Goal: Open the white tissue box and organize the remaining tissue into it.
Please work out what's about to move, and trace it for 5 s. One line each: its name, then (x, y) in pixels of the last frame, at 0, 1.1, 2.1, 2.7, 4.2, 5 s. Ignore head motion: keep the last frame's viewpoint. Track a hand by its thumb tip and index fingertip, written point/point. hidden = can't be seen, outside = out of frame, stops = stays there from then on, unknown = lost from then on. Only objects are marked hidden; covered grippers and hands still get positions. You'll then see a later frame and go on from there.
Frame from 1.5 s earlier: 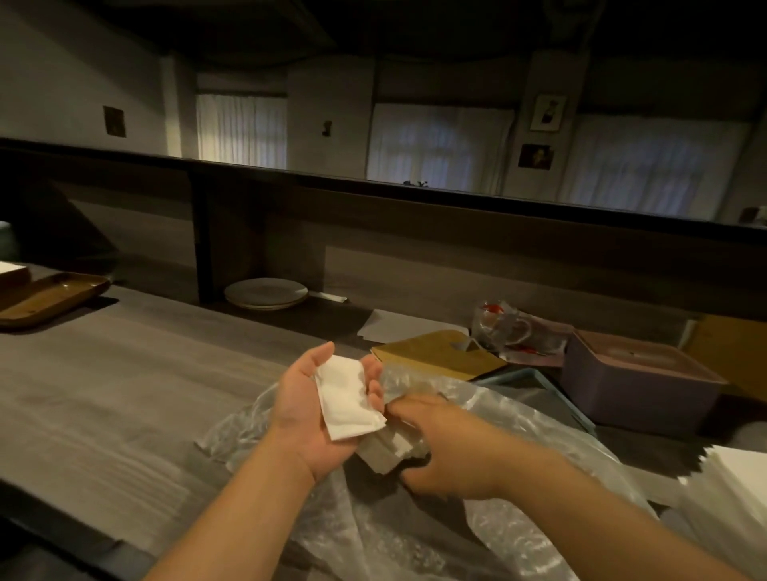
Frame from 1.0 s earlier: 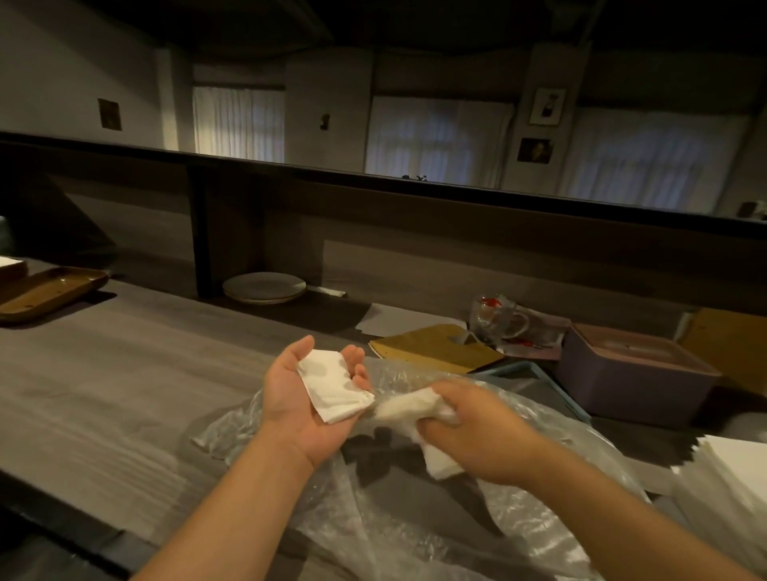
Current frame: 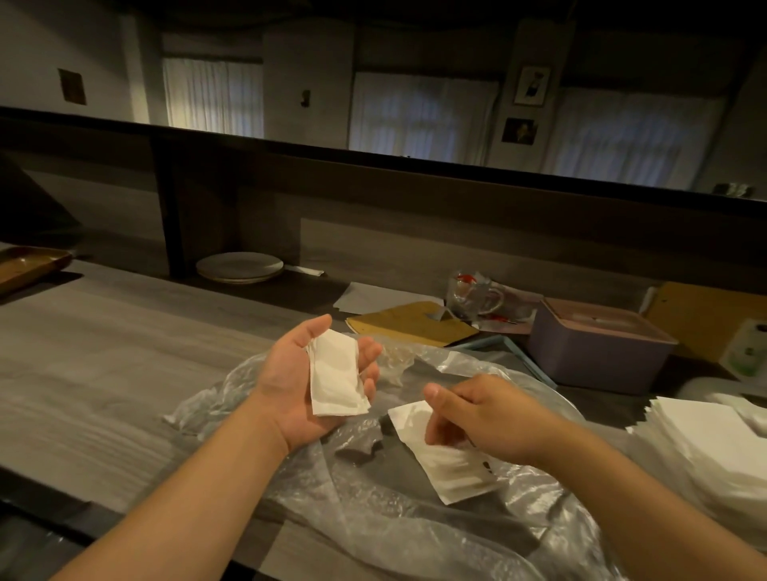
stack of white folded tissues: (337, 374) (336, 376) (342, 380) (367, 385) (419, 376) (428, 411)
small bunch of white tissues: (443, 455) (430, 439) (429, 430) (502, 475) stops
left hand: (340, 322)/(378, 342) (343, 324)/(378, 343) (346, 327)/(379, 347) (360, 333)/(392, 345) (425, 350)/(459, 372) (435, 366)/(465, 365)
right hand: (419, 386)/(430, 438) (410, 461)/(411, 427) (423, 442)/(421, 413) (471, 352)/(469, 347) (473, 370)/(471, 390) (458, 355)/(466, 355)

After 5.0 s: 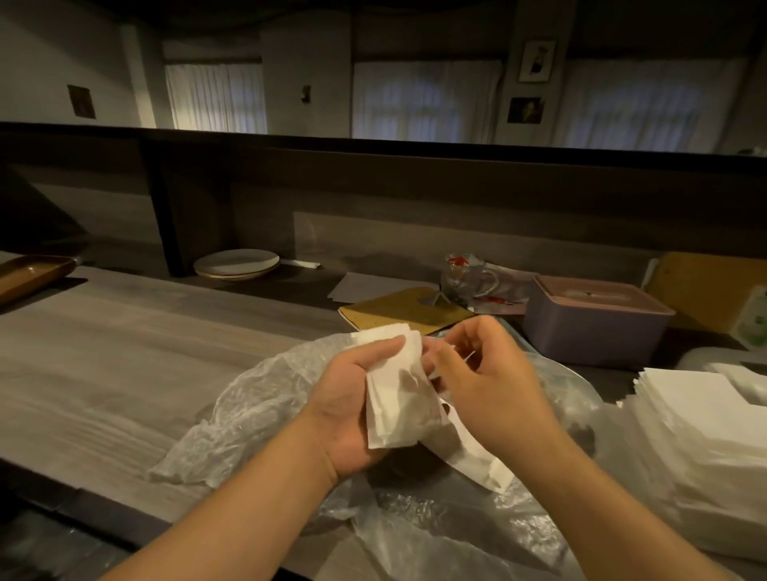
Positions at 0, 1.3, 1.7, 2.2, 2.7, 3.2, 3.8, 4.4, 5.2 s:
stack of white folded tissues: (399, 389) (367, 401) (394, 379) (662, 316) outside outside outside stops
small bunch of white tissues: (470, 454) (470, 454) (470, 454) (470, 454) (470, 454) (470, 454) (483, 450) (487, 414) outside
left hand: (408, 346)/(441, 344) (374, 417)/(366, 344) (382, 387)/(382, 371) (607, 331)/(609, 336) (723, 343)/(695, 358) (710, 335)/(716, 379) (486, 443)/(441, 407) (486, 406)/(481, 387) outside/(765, 403)
right hand: (432, 334)/(441, 333) (395, 401)/(393, 338) (408, 365)/(410, 347) (665, 299)/(655, 276) outside outside (594, 373)/(578, 341) (480, 440)/(508, 389) outside

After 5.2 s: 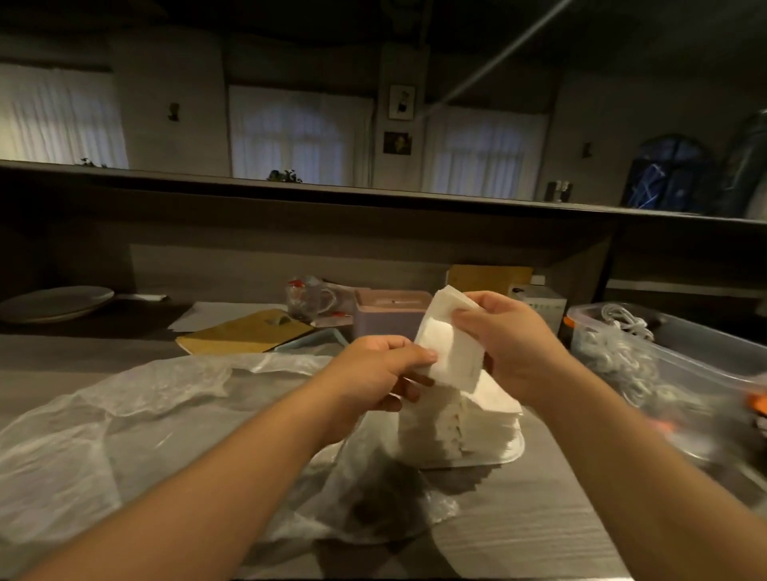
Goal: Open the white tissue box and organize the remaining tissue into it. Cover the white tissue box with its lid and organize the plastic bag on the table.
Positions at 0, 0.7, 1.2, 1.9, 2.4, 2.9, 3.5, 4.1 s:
small bunch of white tissues: (452, 339) (491, 380) (491, 380) hidden hidden hidden hidden hidden
white ribbed tissue box lid: (504, 356) (504, 356) (494, 337) (452, 353) (449, 389) (449, 409) (450, 413) (442, 414)
left hand: (433, 349)/(435, 363) (513, 399)/(506, 351) (506, 401)/(503, 359) (361, 434)/(363, 437) (452, 426)/(416, 333) (423, 465)/(411, 352) (439, 436)/(419, 368) (433, 367)/(436, 354)
right hand: (449, 308)/(449, 299) (527, 340)/(520, 316) (497, 337)/(505, 322) (480, 339)/(468, 323) (445, 369)/(438, 362) (487, 380)/(486, 357) (491, 383)/(487, 359) (494, 378)/(483, 361)

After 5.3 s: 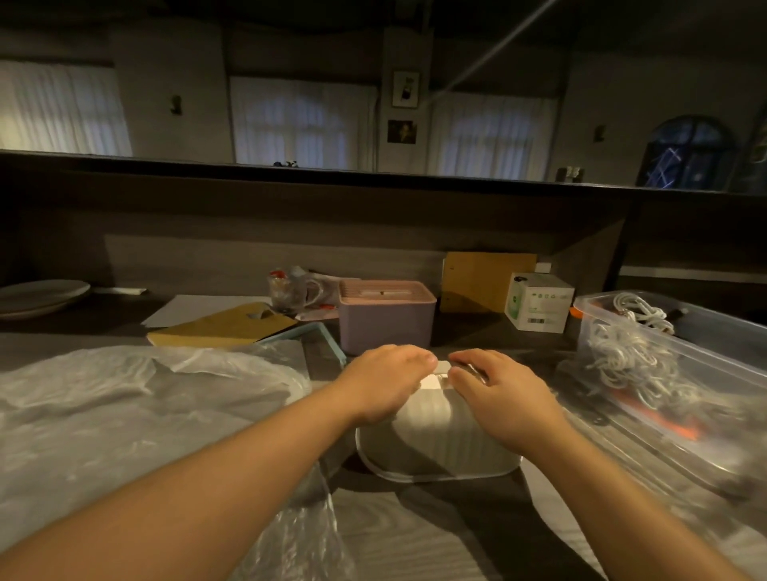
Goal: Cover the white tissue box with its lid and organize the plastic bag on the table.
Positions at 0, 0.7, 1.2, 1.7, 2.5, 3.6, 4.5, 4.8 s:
white ribbed tissue box lid: (434, 419) (437, 419) (440, 426) (441, 417) (440, 419) (458, 367) (458, 367) hidden
clear plastic bag: (144, 449) (144, 449) (144, 449) (144, 449) (144, 449) (163, 461) (58, 492) outside
left hand: (426, 365)/(433, 356) (399, 380)/(408, 375) (443, 367)/(418, 363) (427, 469)/(419, 372) (408, 368)/(420, 356) (236, 496)/(225, 375) outside outside
right hand: (451, 364)/(450, 348) (479, 383)/(459, 366) (462, 375)/(449, 358) (468, 454)/(457, 367) (475, 376)/(449, 366) (299, 444)/(324, 364) outside outside

